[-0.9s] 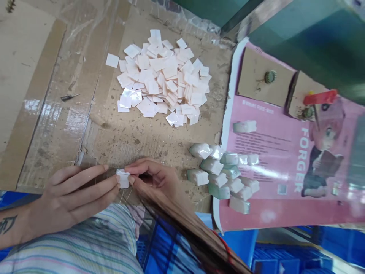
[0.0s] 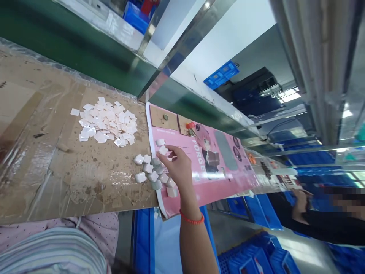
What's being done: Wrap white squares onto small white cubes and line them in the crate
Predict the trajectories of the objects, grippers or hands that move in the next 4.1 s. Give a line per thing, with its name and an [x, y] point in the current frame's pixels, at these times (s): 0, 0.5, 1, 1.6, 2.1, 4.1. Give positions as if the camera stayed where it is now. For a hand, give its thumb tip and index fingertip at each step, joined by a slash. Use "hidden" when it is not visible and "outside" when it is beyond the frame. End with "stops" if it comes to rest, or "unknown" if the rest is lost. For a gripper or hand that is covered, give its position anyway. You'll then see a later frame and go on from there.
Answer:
small white and green cube: hidden outside [17, 137] [76, 180] [73, 202] [134, 247]
flat white square: hidden hidden [104, 155] [107, 184] [103, 176] [103, 176]
right hand: [158, 154]/[163, 149] [123, 146]/[122, 141] [103, 157]/[104, 156] [110, 183]/[107, 182] [68, 213]/[78, 189] [131, 265]/[143, 242]

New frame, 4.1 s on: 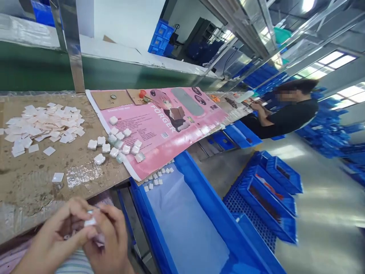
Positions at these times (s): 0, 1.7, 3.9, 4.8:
small white and green cube: [90, 221] hidden [152, 195] [150, 195]
small white and green cube: [99, 159] [94, 159] hidden [160, 194]
left hand: [93, 223]/[88, 220] [95, 151]/[89, 147] unknown

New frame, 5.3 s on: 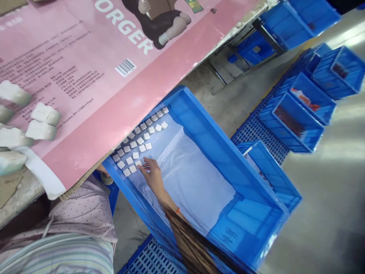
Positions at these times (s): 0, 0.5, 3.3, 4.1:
small white and green cube: hidden hidden [99, 220] [152, 157]
small white and green cube: hidden hidden [93, 207] [83, 206]
small white and green cube: hidden hidden [90, 225] [82, 221]
right hand: [140, 163]/[142, 160] [116, 149]/[107, 138] [94, 224]/[97, 200] [150, 157]/[152, 152]

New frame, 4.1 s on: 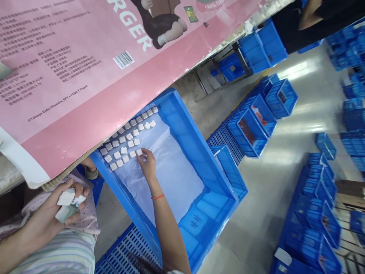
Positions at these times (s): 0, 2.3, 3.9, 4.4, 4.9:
small white and green cube: [66, 198] [121, 174] stops
small white and green cube: [79, 200] hidden [130, 171] [128, 172] [127, 173]
right hand: [137, 152]/[140, 148] [119, 178]/[119, 174] [127, 175]/[129, 167] [124, 176]/[126, 167] [126, 176]/[127, 171]

